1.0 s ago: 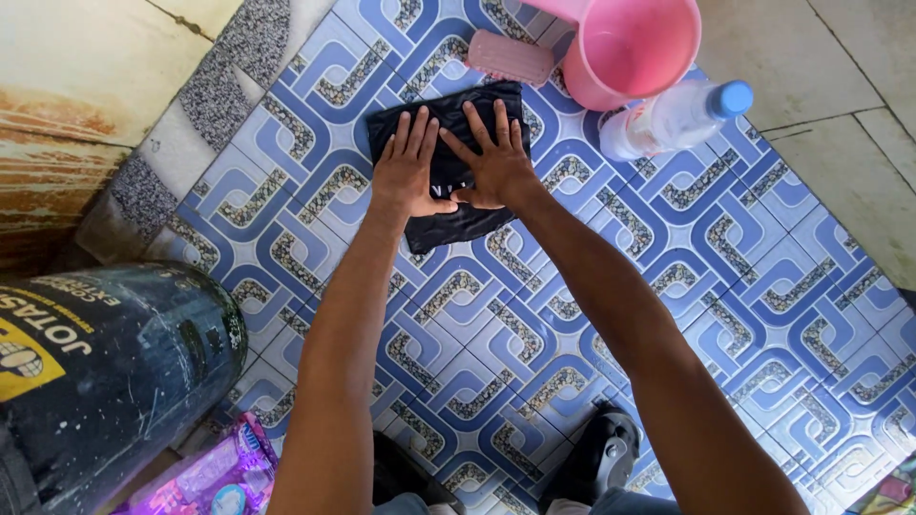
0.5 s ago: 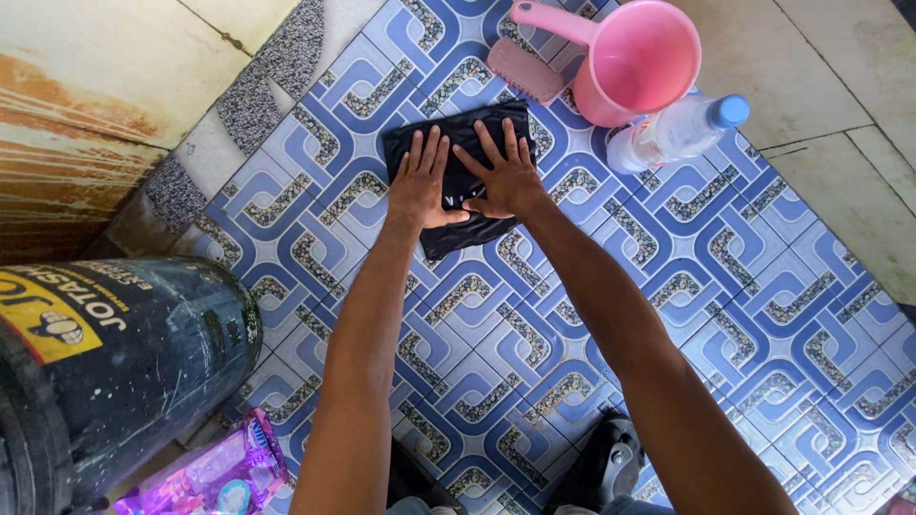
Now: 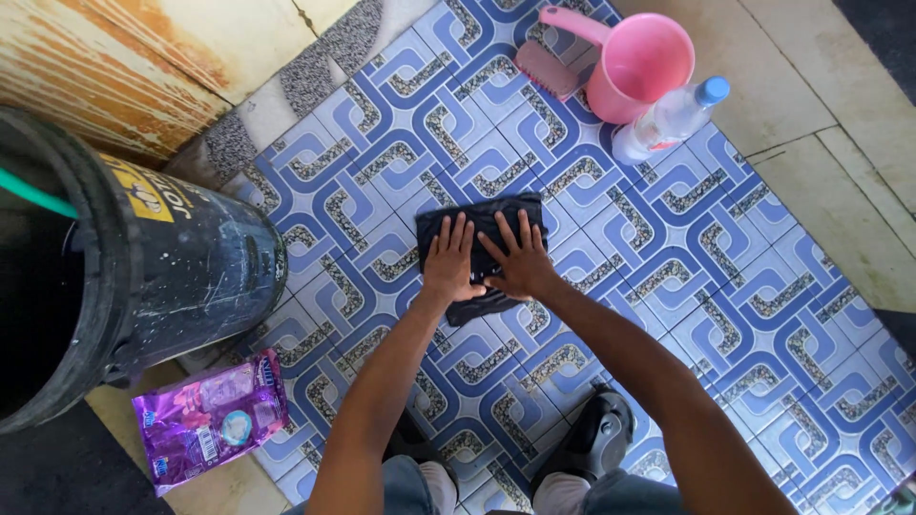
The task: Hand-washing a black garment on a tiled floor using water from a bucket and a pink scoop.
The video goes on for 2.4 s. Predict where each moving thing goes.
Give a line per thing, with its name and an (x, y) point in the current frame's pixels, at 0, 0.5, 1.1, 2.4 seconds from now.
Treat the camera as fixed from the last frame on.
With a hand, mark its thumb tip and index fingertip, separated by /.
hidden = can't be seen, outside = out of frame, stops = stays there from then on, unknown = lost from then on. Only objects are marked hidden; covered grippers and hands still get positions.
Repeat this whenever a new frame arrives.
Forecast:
black garment: (481, 257) (471, 245) (409, 148) (458, 231)
left hand: (483, 287)/(469, 219) (466, 273)/(448, 213) (412, 190)/(388, 116) (432, 253)/(420, 232)
right hand: (484, 284)/(480, 236) (487, 276)/(464, 221) (424, 181)/(400, 122) (498, 230)/(487, 211)

